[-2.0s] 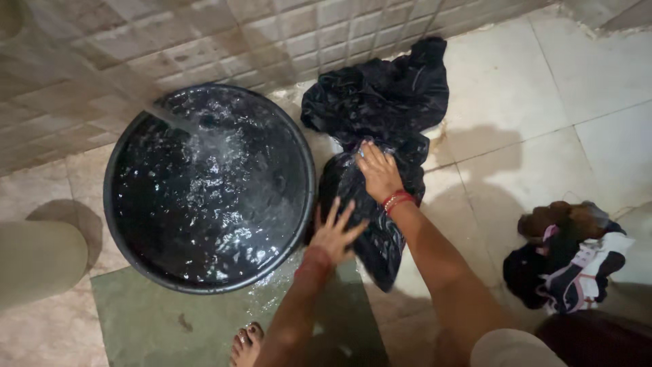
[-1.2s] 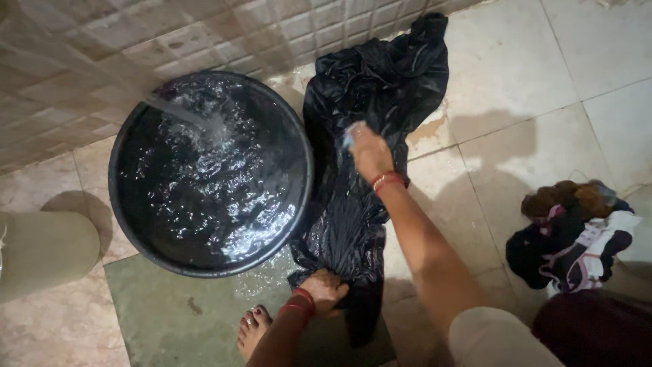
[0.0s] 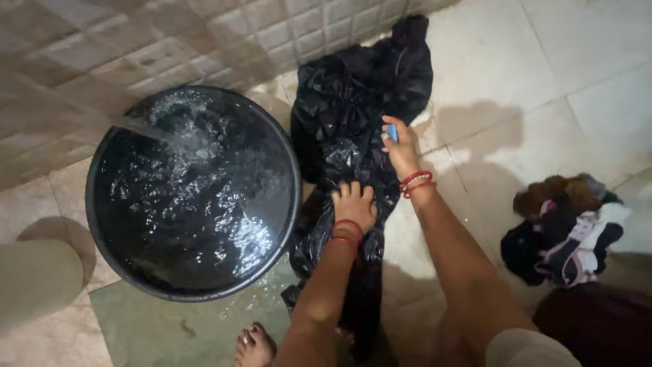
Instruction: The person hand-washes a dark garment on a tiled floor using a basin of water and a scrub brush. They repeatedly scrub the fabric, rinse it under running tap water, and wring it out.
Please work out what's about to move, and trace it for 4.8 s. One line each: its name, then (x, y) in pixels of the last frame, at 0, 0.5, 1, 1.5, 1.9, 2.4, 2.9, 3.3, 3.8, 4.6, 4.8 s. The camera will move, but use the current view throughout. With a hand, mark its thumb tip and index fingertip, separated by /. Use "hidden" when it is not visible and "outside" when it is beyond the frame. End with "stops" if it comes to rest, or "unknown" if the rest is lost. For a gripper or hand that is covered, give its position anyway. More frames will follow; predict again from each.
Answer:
black trousers with red stripes: (348, 168) (345, 201) (348, 203) (348, 202) (356, 196) (348, 227) (349, 230) (362, 243) (367, 245) (369, 244) (366, 251)
blue scrubbing bar: (391, 134) (361, 139) (323, 132) (368, 156) (376, 149) (352, 140) (365, 186) (361, 212) (406, 175) (337, 209) (337, 189)
left hand: (374, 208)/(365, 191) (348, 289)/(345, 279) (348, 290)/(346, 278) (353, 288)/(351, 273) (343, 197)/(335, 187) (329, 276)/(324, 271) (334, 275)/(327, 272) (338, 245)/(336, 236) (351, 257)/(354, 252) (333, 271)/(333, 258) (333, 271)/(335, 257)
right hand: (379, 142)/(379, 123) (361, 156)/(357, 149) (324, 149)/(318, 140) (361, 183)/(351, 180) (375, 166)/(362, 151) (350, 160)/(343, 148) (365, 160)/(365, 150) (362, 221)/(365, 197) (397, 184)/(397, 164) (317, 220)/(312, 216) (339, 169)/(340, 160)

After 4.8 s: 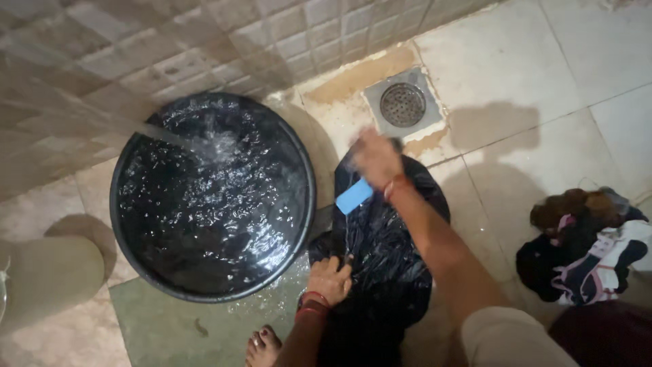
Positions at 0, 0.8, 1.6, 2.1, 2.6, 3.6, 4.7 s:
black trousers with red stripes: (382, 260) (384, 255) (383, 252) (384, 253) (382, 246) stops
blue scrubbing bar: (354, 197) (342, 193) (371, 169) (385, 158) (575, 245) stops
left hand: (348, 279)/(350, 264) (348, 277)/(348, 262) (346, 277)/(346, 264) (346, 276)/(347, 258) (351, 268)/(349, 259) outside (138, 219)/(112, 219)
right hand: (356, 177)/(359, 168) (366, 205)/(358, 197) (370, 189)/(367, 184) (377, 173)/(375, 166) (428, 196)/(444, 173) (370, 218)/(378, 186) (368, 220)/(375, 186)

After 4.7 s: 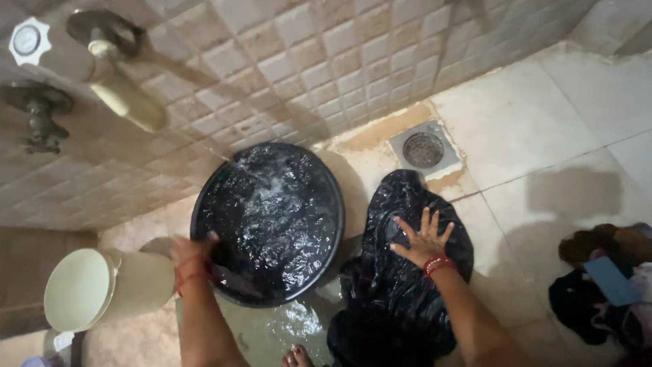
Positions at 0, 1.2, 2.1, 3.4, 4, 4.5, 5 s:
black trousers with red stripes: (405, 275) (406, 280) (397, 301) (410, 346) (391, 358) (397, 194) (415, 223)
round black basin: (268, 224) (261, 217) (255, 218) stops
left hand: (200, 231)/(181, 231) (207, 258)/(198, 266) (383, 267)/(371, 244) (408, 310)/(396, 293) (361, 363)/(361, 331) (363, 245)/(375, 216) (317, 258)/(313, 252)
right hand: (391, 249)/(398, 218) (390, 248)/(399, 217) (392, 258)/(388, 230) (413, 303)/(401, 286) (403, 347)/(390, 326) (444, 219)/(423, 206) (525, 334)/(515, 314)

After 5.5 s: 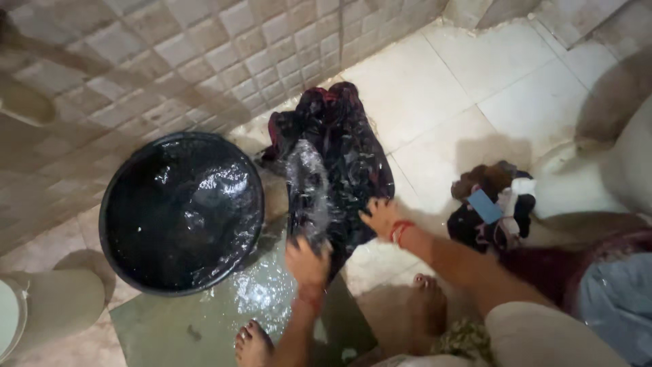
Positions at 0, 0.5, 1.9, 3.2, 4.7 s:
black trousers with red stripes: (334, 173) (332, 179) (338, 121) (333, 169) (321, 184)
blue scrubbing bar: (484, 206) (484, 206) (484, 206) hidden (335, 207)
left hand: (325, 245)/(301, 233) (287, 266)/(280, 253) (264, 212)/(265, 183) (356, 245)/(352, 223) (333, 286)/(336, 268)
right hand: (379, 228)/(364, 213) (395, 195)/(386, 188) (433, 158)/(413, 157) (464, 188)/(471, 177) (341, 206)/(335, 204)

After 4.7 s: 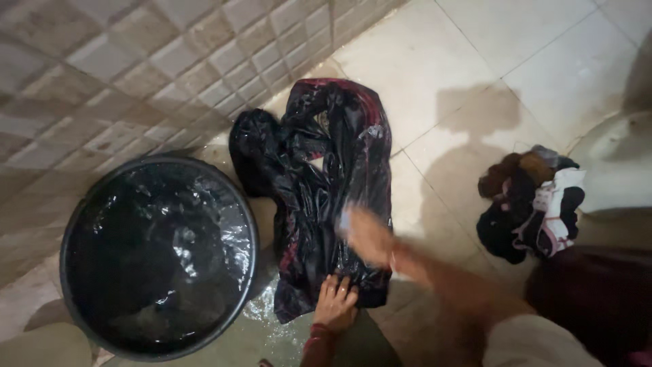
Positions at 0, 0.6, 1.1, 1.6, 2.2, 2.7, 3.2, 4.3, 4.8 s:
black trousers with red stripes: (328, 194) (342, 212) (342, 204) (340, 201) (347, 200) (344, 228) (348, 235) (334, 227) (336, 247)
blue scrubbing bar: (347, 218) (322, 253) (298, 284) (296, 238) (288, 222) (285, 205) hidden (339, 192) (334, 228)
left hand: (354, 304)/(355, 285) (383, 290)/(378, 268) (350, 332)/(345, 301) (354, 339)/(346, 304) (346, 287)/(341, 276) (358, 361)/(352, 344) (335, 286)/(330, 278) (372, 249)/(374, 231) (377, 337)/(368, 329)
right hand: (355, 217)/(347, 214) (366, 212)/(355, 198) (299, 278)/(294, 280) (304, 275)/(290, 275) (293, 240)/(288, 239) (294, 226)/(284, 219) (300, 239)/(300, 236) (317, 169)/(309, 162) (349, 232)/(327, 236)

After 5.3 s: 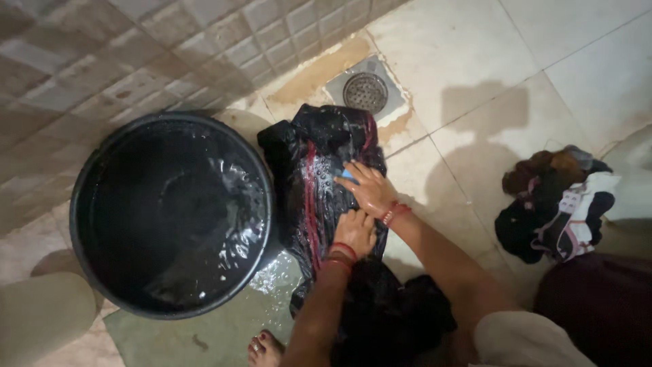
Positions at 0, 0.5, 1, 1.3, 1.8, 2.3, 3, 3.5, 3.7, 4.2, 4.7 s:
black trousers with red stripes: (341, 229) (341, 252) (344, 240) (360, 244) (355, 239) (358, 241) (360, 235) (365, 248) (368, 278) (371, 308) (352, 226)
blue scrubbing bar: (348, 175) (340, 146) (351, 156) (357, 162) (368, 173) (315, 162) (440, 182) (531, 197) stops
left hand: (375, 236)/(370, 228) (379, 303)/(375, 297) (377, 133)/(380, 121) (314, 141)/(299, 137) (337, 195)/(325, 183) (350, 278)/(343, 273) (350, 275)/(343, 265) (352, 168)/(340, 144) (355, 264)/(343, 225) (369, 280)/(352, 264) (362, 231)/(342, 204)
right hand: (355, 195)/(336, 185) (342, 165)/(327, 155) (366, 199)/(366, 184) (361, 192)/(360, 171) (364, 187)/(361, 168) (317, 181)/(306, 172) (393, 168)/(390, 157) (349, 169)/(356, 140) (366, 266)/(352, 225) (367, 262)/(360, 258) (347, 200)/(340, 170)

